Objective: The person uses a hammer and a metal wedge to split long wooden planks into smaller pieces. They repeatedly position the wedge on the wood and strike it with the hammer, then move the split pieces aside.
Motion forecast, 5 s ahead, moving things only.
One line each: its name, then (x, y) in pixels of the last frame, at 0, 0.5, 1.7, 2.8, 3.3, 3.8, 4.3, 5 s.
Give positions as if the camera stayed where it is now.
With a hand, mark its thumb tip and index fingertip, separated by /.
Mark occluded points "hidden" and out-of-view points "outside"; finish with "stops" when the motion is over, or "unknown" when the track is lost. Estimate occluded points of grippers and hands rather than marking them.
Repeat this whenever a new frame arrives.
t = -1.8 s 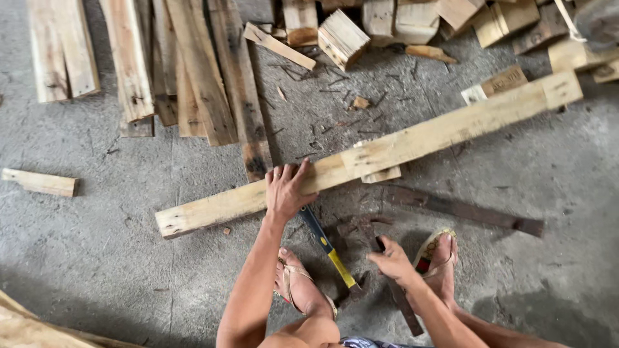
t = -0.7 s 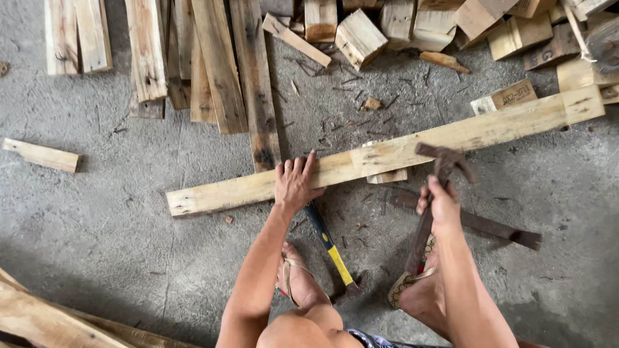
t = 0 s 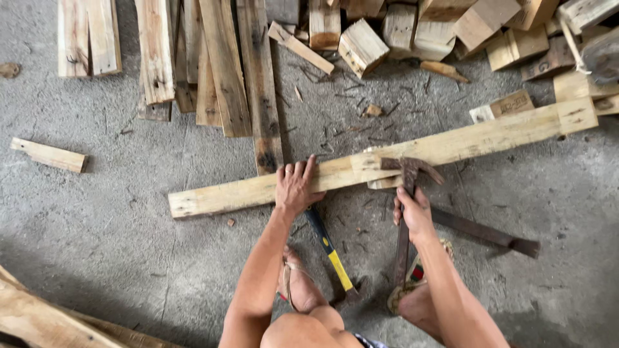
long pale wooden plank: (385, 161) (382, 162) (382, 162) (381, 164) (381, 164) (384, 163) (384, 161) (370, 165)
rusty claw hammer: (406, 211) (407, 205) (404, 209) (418, 195) (404, 199) (392, 197) (397, 196) (394, 205)
right hand: (400, 191)/(401, 193) (399, 195)/(408, 193) (386, 201)/(397, 194) (406, 190)/(419, 189) (393, 193)/(407, 187) (387, 191)/(404, 179) (386, 189)/(395, 172) (385, 202)/(401, 194)

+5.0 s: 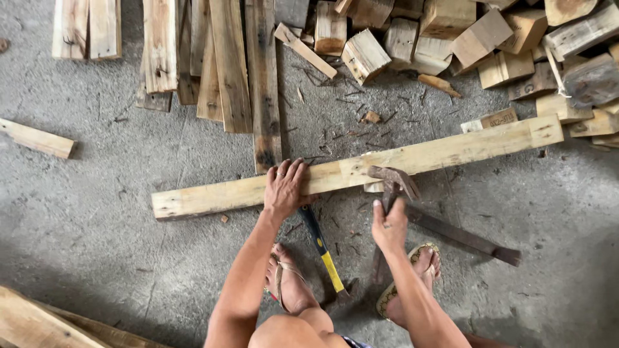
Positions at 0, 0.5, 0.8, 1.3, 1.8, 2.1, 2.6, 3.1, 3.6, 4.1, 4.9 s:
long pale wooden plank: (365, 170) (366, 168) (366, 168) (365, 166) (352, 167) (375, 101) (57, 172) (157, 184) (161, 182) stops
rusty claw hammer: (387, 210) (401, 210) (393, 214) (389, 214) (369, 235) (366, 231) (364, 249) (375, 267) (377, 270) (411, 207) (394, 205)
left hand: (317, 199)/(304, 160) (317, 200)/(303, 161) (317, 197)/(303, 160) (319, 195)/(305, 155) (338, 194)/(330, 149) (366, 159)/(324, 84) (122, 138)/(128, 145) (196, 176)/(175, 196) (301, 186)/(316, 153) (302, 180)/(317, 152) (306, 178)/(318, 149)
right hand: (378, 207)/(393, 200) (385, 203)/(395, 197) (378, 202)/(390, 198) (377, 211)/(389, 201) (352, 238)/(363, 238) (347, 223)/(360, 221) (353, 248)/(370, 237) (358, 254)/(367, 246) (368, 248)/(362, 249) (400, 214)/(403, 195) (386, 207)/(387, 187)

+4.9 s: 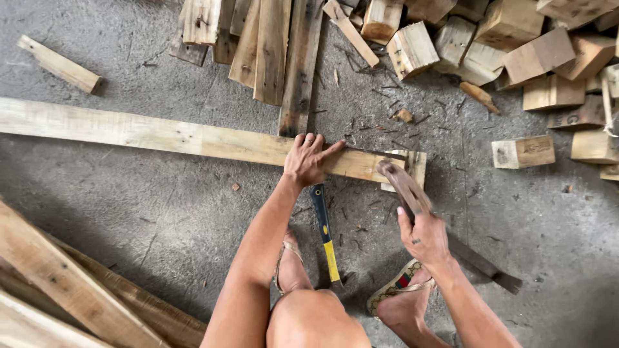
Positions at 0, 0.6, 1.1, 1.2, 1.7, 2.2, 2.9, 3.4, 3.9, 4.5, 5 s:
long pale wooden plank: (184, 138) (186, 138) (185, 138) (185, 138) (186, 137) (186, 137) (187, 136) (217, 146) (216, 150) (230, 164) (233, 164)
rusty claw hammer: (411, 208) (419, 189) (431, 196) (420, 198) (434, 191) (434, 214) (422, 269) (493, 309) stops
flat rusty metal pry bar: (458, 248) (458, 248) (458, 248) (458, 248) (458, 248) (458, 248) (458, 248) (463, 249) (489, 217) (540, 174) (362, 188)
left hand: (325, 164)/(344, 137) (323, 169)/(343, 139) (323, 171)/(343, 136) (321, 171)/(343, 137) (321, 166)/(343, 136) (322, 168)/(343, 137) (319, 173)/(335, 134) (347, 152)/(324, 142) (326, 181)/(337, 141) (334, 192)/(343, 152) (337, 167)/(341, 145)
right hand: (401, 208)/(405, 189) (409, 188)/(421, 182) (409, 186)/(419, 185) (405, 189)/(414, 188) (413, 185)/(425, 185) (411, 196)/(421, 183) (389, 235)/(388, 241) (412, 236)/(427, 223) (469, 218)/(480, 213) (571, 164)/(545, 167) (312, 193)/(313, 178)

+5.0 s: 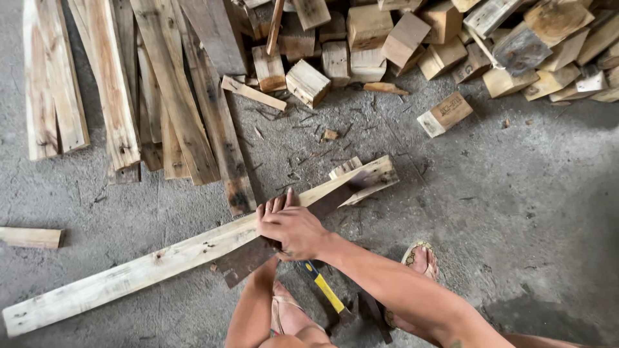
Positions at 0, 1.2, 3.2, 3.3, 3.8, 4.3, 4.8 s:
flat rusty metal pry bar: (295, 222) (333, 228) (300, 215) (291, 228) (414, 155) (487, 130) (456, 215)
left hand: (296, 205)/(289, 185) (303, 222)/(285, 188) (266, 198)/(277, 178) (295, 205)/(291, 182) (309, 226)/(288, 185) (334, 200)/(327, 189) (323, 201)/(326, 194)
right hand: (275, 241)/(268, 229) (330, 252)/(323, 228) (260, 242)/(271, 223) (253, 257)/(254, 235) (447, 120)/(427, 137) (562, 89)/(529, 103) (443, 217)/(452, 213)

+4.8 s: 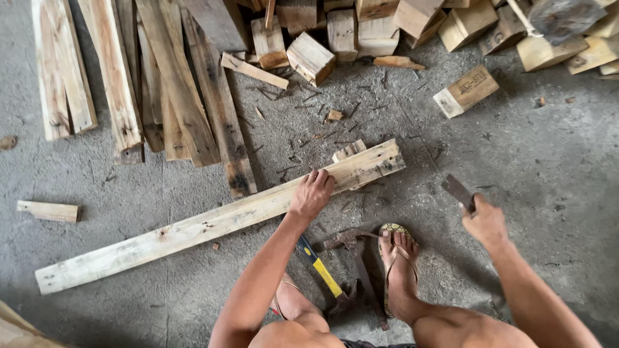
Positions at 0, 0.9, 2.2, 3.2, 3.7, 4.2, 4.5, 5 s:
flat rusty metal pry bar: (471, 203) (456, 232) stops
left hand: (327, 184)/(331, 176) (305, 256)/(312, 255) (326, 247)/(332, 241) (320, 254)/(326, 265) (323, 251)/(321, 250) (311, 234)/(310, 230) (326, 247)/(324, 247) (303, 240)/(313, 244)
right hand: (457, 204)/(469, 199) (378, 195)/(384, 188) (372, 197)/(374, 192) (371, 207)/(372, 204) (364, 213)/(366, 208) (320, 213)/(319, 209) (334, 233)/(333, 223) (345, 254)/(336, 252)

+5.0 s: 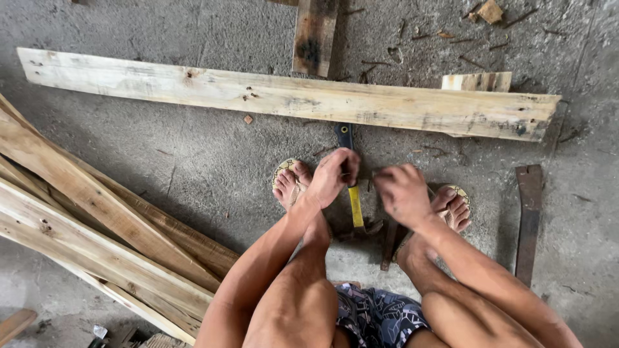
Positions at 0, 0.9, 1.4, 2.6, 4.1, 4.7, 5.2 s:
long pale wooden plank: (263, 95) (263, 95) (263, 95) (263, 95) (263, 95) (387, 102) (427, 106)
flat rusty metal pry bar: (528, 232) (528, 232) (528, 232) (528, 232) (528, 232) (528, 232) (548, 233)
left hand: (345, 151)/(353, 159) (326, 154)/(320, 146) (322, 152)/(318, 148) (300, 141)/(299, 144) (206, 93)/(204, 95) (323, 112)/(328, 109) (306, 127)/(300, 69)
right hand: (381, 185)/(373, 180) (370, 185)/(369, 180) (432, 108)/(433, 96) (424, 189)/(428, 185) (429, 178)/(434, 174) (444, 186)/(461, 176) (536, 212)/(557, 204)

